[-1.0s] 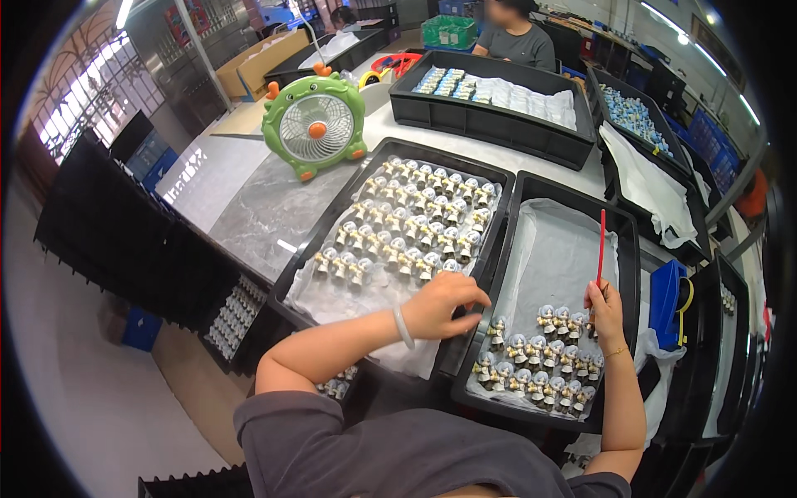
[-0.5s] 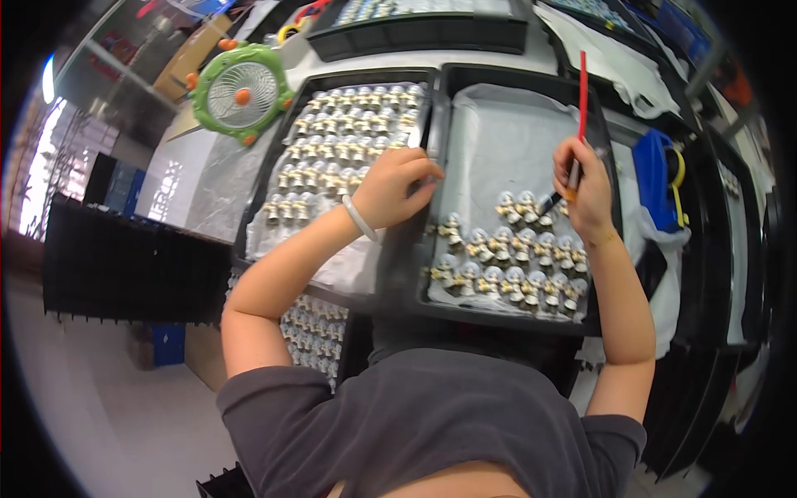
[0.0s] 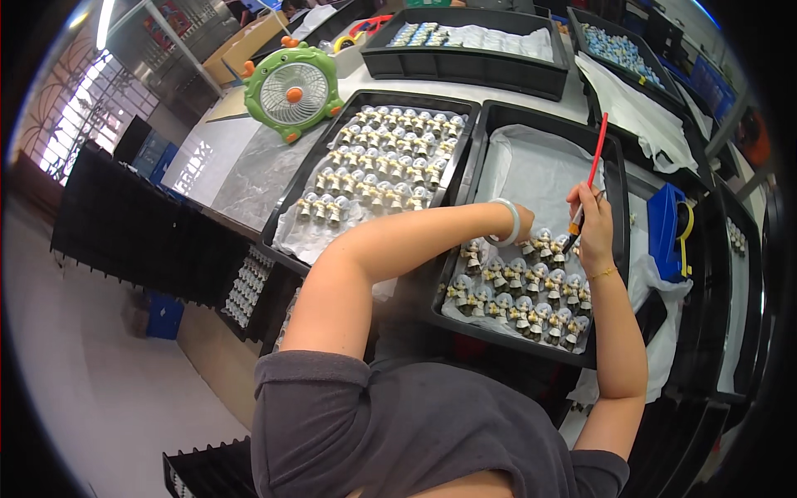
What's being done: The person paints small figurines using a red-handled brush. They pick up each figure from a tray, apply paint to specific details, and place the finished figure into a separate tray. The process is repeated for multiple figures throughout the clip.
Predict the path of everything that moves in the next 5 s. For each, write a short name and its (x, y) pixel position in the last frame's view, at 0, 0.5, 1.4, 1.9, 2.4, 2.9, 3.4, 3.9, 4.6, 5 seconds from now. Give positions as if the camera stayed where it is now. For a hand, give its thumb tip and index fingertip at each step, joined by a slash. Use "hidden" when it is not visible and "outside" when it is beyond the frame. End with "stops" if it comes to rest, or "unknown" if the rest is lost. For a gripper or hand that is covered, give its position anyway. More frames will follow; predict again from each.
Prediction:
red-handled paintbrush: (590, 182) (589, 184) (578, 188) (579, 186) (580, 186) (574, 185) (577, 187) (583, 183) (586, 181) (591, 177)
white and gold figurine: (528, 244) (459, 190) (468, 232) (469, 227) (364, 195) (352, 219) stops
white and gold figurine: (544, 245) (544, 245) (544, 245) (544, 245) (544, 245) (544, 245) (544, 245) (544, 245) (540, 245) (460, 177)
left hand: (523, 237)/(518, 226) (454, 204)/(469, 160) (460, 263)/(479, 207) (467, 259)/(479, 204) (364, 216)/(370, 175) (352, 235)/(368, 200) (459, 225)/(476, 201) (549, 253)/(545, 231) (540, 242)/(544, 225) (464, 183)/(480, 169)
right hand: (583, 185)/(572, 203) (579, 198)/(567, 217) (571, 200)/(559, 219) (572, 198)/(563, 215) (572, 195)/(563, 215) (568, 199)/(560, 218) (572, 197)/(565, 214) (577, 190)/(570, 206) stops

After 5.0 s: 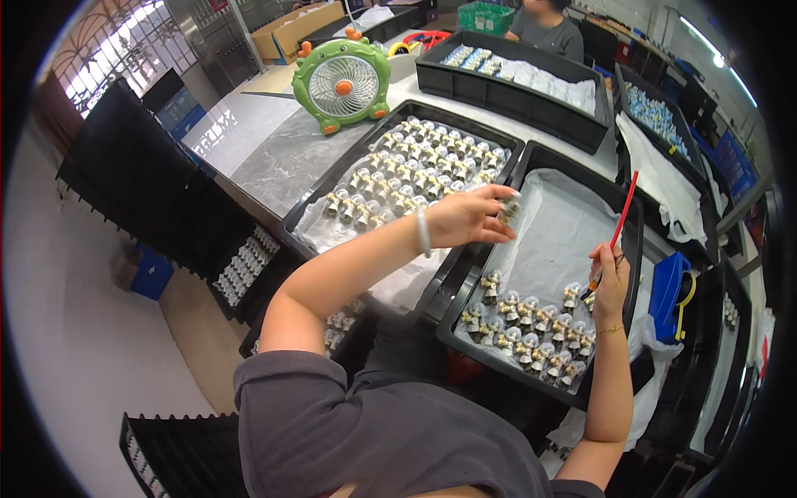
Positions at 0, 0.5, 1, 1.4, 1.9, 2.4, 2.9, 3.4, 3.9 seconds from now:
red-handled paintbrush: (616, 234) (606, 239) (603, 235) (601, 236) (591, 236) (588, 239) (606, 243) (610, 233) (618, 233)
white and gold figurine: (508, 210) (478, 215) (479, 228) (472, 230) (401, 226) (390, 239) (384, 232) stops
white and gold figurine: (572, 296) (572, 296) (572, 296) (572, 296) (572, 296) (572, 296) (572, 296) (581, 296) (561, 275)
left hand: (503, 215)/(518, 205) (473, 253)/(484, 190) (476, 258)/(493, 211) (469, 249)/(492, 209) (397, 242)/(413, 209) (388, 247)/(410, 225) (527, 285)/(545, 269) (571, 309)/(576, 283) (558, 269)/(571, 258)
right hand: (605, 243)/(593, 258) (596, 247)/(586, 261) (593, 251)/(583, 263) (592, 250)/(582, 264) (582, 250)/(573, 265) (580, 251)/(572, 265) (595, 240)/(586, 254) (603, 237)/(594, 252) (612, 239)/(601, 251)

